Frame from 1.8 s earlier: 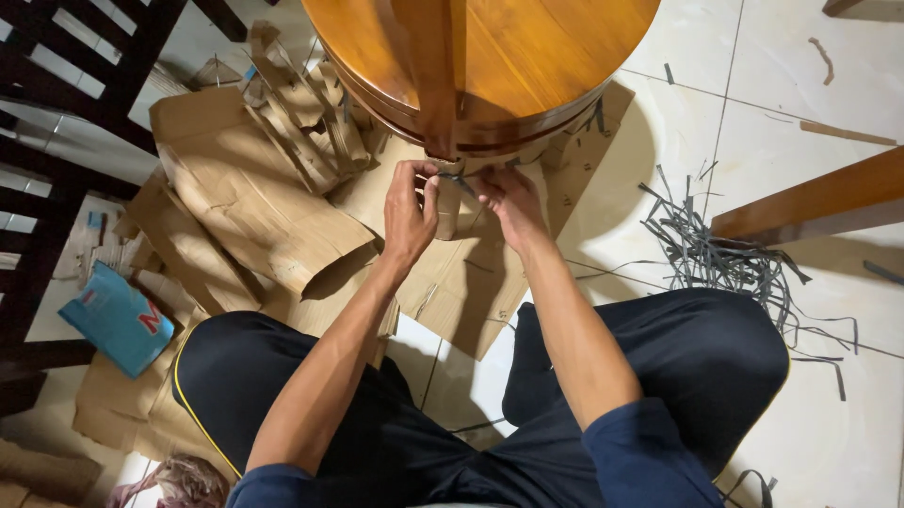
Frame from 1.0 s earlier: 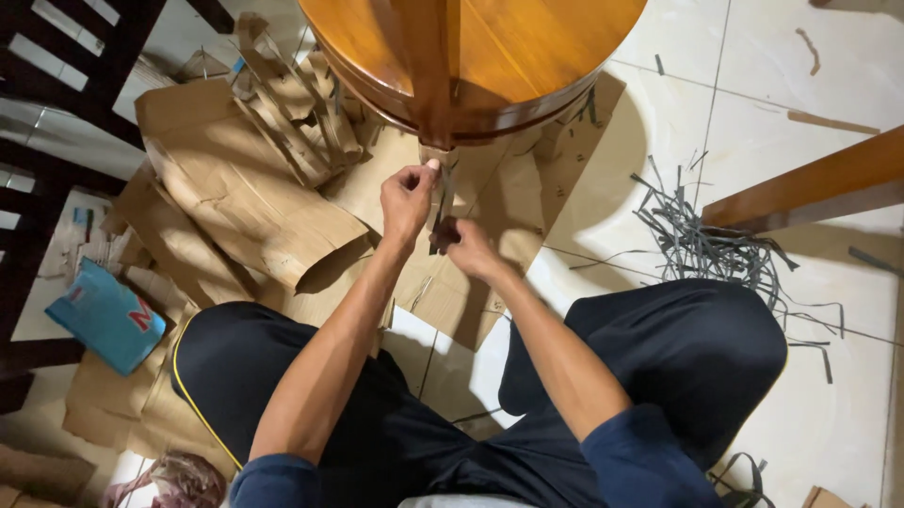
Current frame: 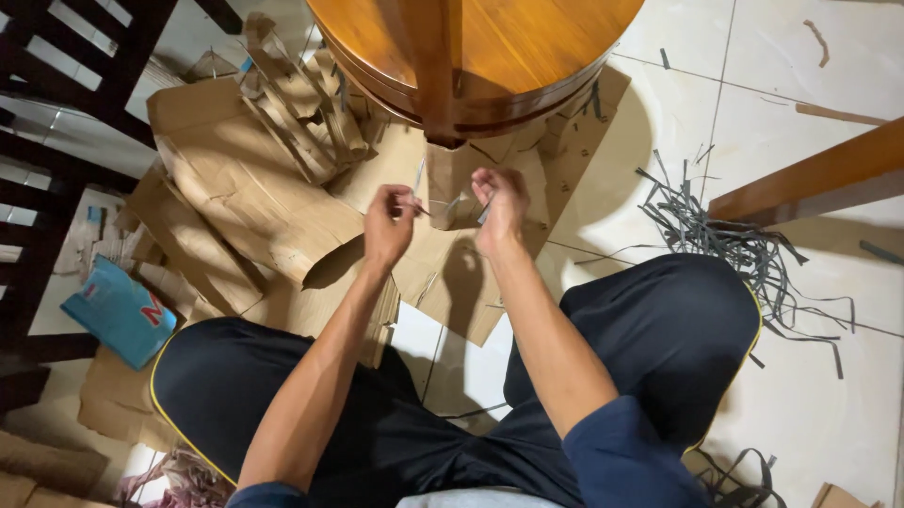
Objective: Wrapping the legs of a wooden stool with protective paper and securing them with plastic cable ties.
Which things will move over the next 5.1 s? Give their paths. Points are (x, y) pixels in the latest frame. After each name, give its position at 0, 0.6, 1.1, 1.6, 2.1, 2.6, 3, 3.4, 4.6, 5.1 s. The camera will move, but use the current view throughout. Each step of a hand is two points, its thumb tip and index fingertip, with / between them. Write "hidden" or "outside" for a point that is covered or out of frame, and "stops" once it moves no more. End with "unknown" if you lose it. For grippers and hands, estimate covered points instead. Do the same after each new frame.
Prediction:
long dark gray plastic tie strip: (473, 212) (764, 316) outside (781, 436) stops
gray plastic tie strip: hidden hidden hidden hidden (713, 328) (842, 299) (750, 180) (525, 182) (492, 215) (495, 230)
left hand: (412, 206)/(408, 191) (466, 153)/(427, 131) (440, 157)/(426, 132) (457, 158)/(440, 141) (474, 162)/(459, 149) (471, 154)/(454, 141) (461, 161)/(443, 156) (467, 159)/(432, 138) (419, 174)/(408, 150) (421, 158)/(422, 157)
right hand: (495, 168)/(496, 170) (761, 350)/(740, 351) outside (672, 388)/(693, 390) (698, 334)/(705, 334) (849, 296)/(849, 306) (752, 170)/(772, 150) (519, 180)/(518, 181) (426, 186)/(446, 157) (421, 182)/(449, 155)

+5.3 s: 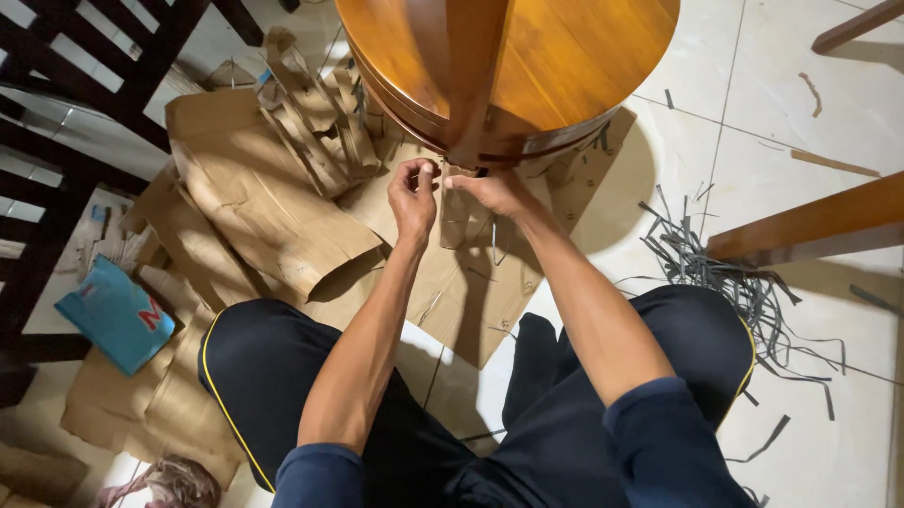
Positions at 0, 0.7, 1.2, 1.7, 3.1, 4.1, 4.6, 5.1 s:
gray plastic tie strip: (494, 237) (506, 238) (436, 174) (440, 174) (453, 193) (456, 190) (462, 202) (466, 203)
left hand: (425, 166)/(427, 162) (434, 166)/(437, 163) (413, 163)/(411, 160) (421, 155)/(418, 154) (440, 193)/(442, 209) (462, 207)/(458, 216) (465, 209)/(459, 214) (456, 197)/(449, 194)
right hand: (437, 187)/(464, 163) (441, 191)/(463, 170) (439, 191)/(458, 175) (438, 186)/(464, 167) (464, 213)/(465, 217) (462, 187)/(463, 179) (460, 202)/(450, 193) (468, 201)/(459, 195)

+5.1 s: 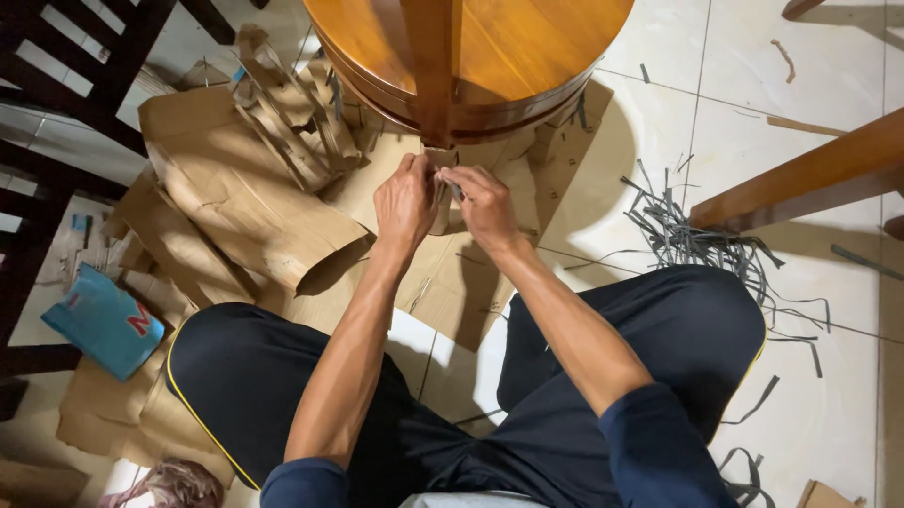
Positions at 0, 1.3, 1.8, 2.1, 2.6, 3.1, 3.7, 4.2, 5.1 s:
gray plastic tie strip: (449, 183) (438, 158) (440, 161) (448, 159) (450, 159) (451, 166) (453, 165) (451, 174) (447, 165)
left hand: (439, 178)/(432, 175) (404, 158)/(411, 160) (417, 150)/(427, 159) (447, 160)/(444, 161) (442, 167)/(440, 172) (443, 173)/(442, 172) (439, 167)/(440, 166) (447, 168)/(438, 165) (446, 173)/(446, 166)
right hand: (451, 182)/(442, 176) (483, 153)/(472, 153) (472, 146)/(464, 133) (477, 140)/(468, 137) (461, 161)/(462, 157) (466, 173)/(462, 173) (453, 184)/(448, 187) (456, 174)/(464, 163) (451, 162)/(457, 161)

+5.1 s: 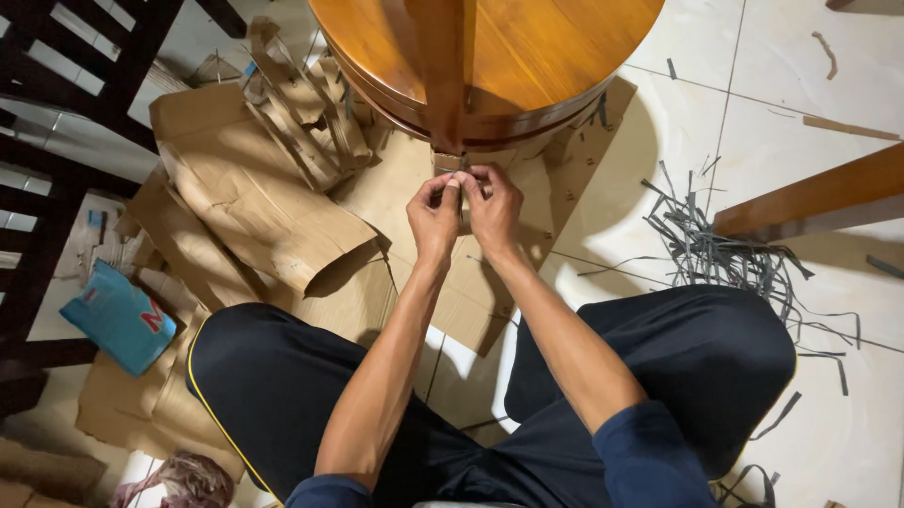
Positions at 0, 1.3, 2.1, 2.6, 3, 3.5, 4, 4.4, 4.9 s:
left hand: (456, 184)/(456, 177) (454, 182)/(450, 174) (453, 177)/(451, 177) (438, 178)/(440, 174) (453, 176)/(452, 178) (456, 174)/(457, 179) (471, 205)/(469, 202) (483, 231)/(486, 227) (477, 246)/(475, 241)
right hand: (460, 175)/(467, 173) (464, 172)/(465, 175) (472, 170)/(472, 180) (483, 167)/(479, 176) (491, 167)/(485, 168) (493, 170)/(486, 172) (481, 227)/(479, 220) (521, 344)/(517, 329) (673, 298)/(679, 284)

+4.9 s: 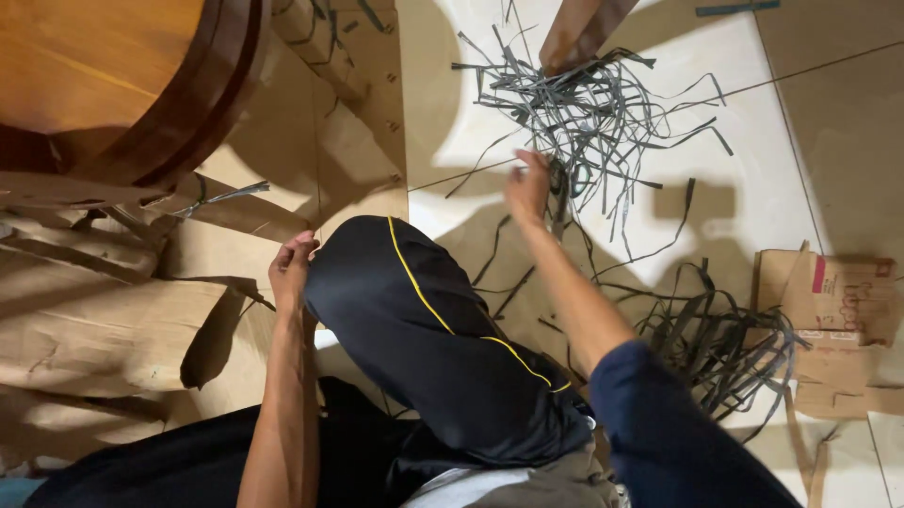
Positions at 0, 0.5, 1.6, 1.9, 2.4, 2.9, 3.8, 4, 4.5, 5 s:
gray plastic tie strip: hidden (565, 158) (306, 120) (292, 194) (292, 211) (298, 204) (248, 212) (218, 215) (187, 211) (169, 203)
left hand: (309, 239)/(308, 235) (312, 242)/(311, 238) (189, 243)/(154, 221) (216, 213)/(167, 192) (219, 211)/(179, 201) (217, 206)/(181, 201) (216, 202)/(185, 201) (218, 208)/(195, 203) (174, 201)/(169, 188) (151, 218)/(151, 214)
right hand: (515, 169)/(513, 152) (559, 170)/(557, 157) (317, 146)/(320, 146) (293, 197)/(301, 201) (241, 170)/(247, 172) (270, 185)/(281, 185) (189, 232)/(207, 177) (195, 224)/(227, 200) (203, 224)/(227, 187) (218, 219)/(246, 209)

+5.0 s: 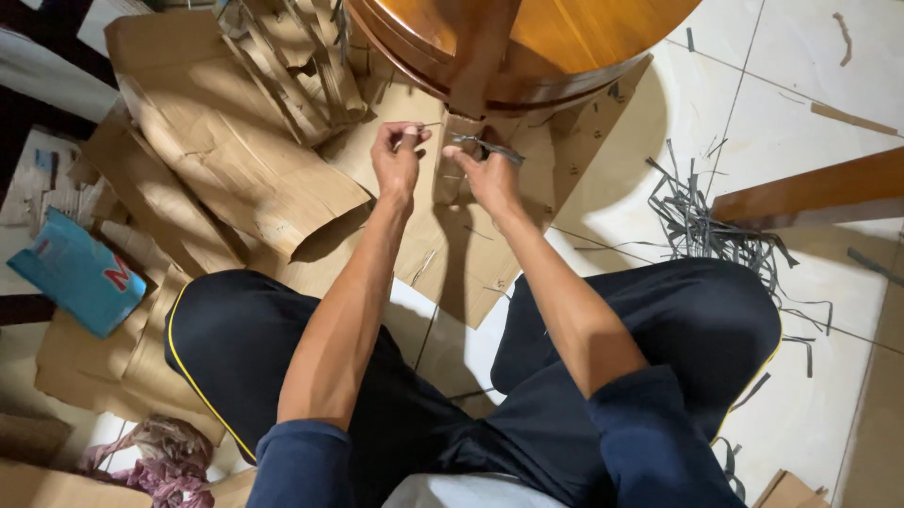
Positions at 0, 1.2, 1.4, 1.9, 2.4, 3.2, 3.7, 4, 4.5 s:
gray plastic tie strip: (429, 127) (462, 184) (451, 178) (452, 175) (460, 179) (428, 117) (425, 117) (432, 155) (443, 168)
left hand: (411, 128)/(414, 125) (436, 190)/(444, 186) (445, 194)/(452, 192) (462, 199)/(469, 197) (459, 189)/(462, 189) (430, 117)/(437, 121) (417, 112)/(419, 106) (428, 148)/(426, 134) (443, 180)/(443, 178)
right hand: (450, 164)/(467, 170) (482, 189)/(464, 169) (477, 186)/(463, 162) (472, 169)/(460, 159) (470, 169)/(461, 159) (481, 134)/(478, 124) (471, 129)/(482, 127) (472, 155)/(471, 157) (464, 174)/(464, 175)

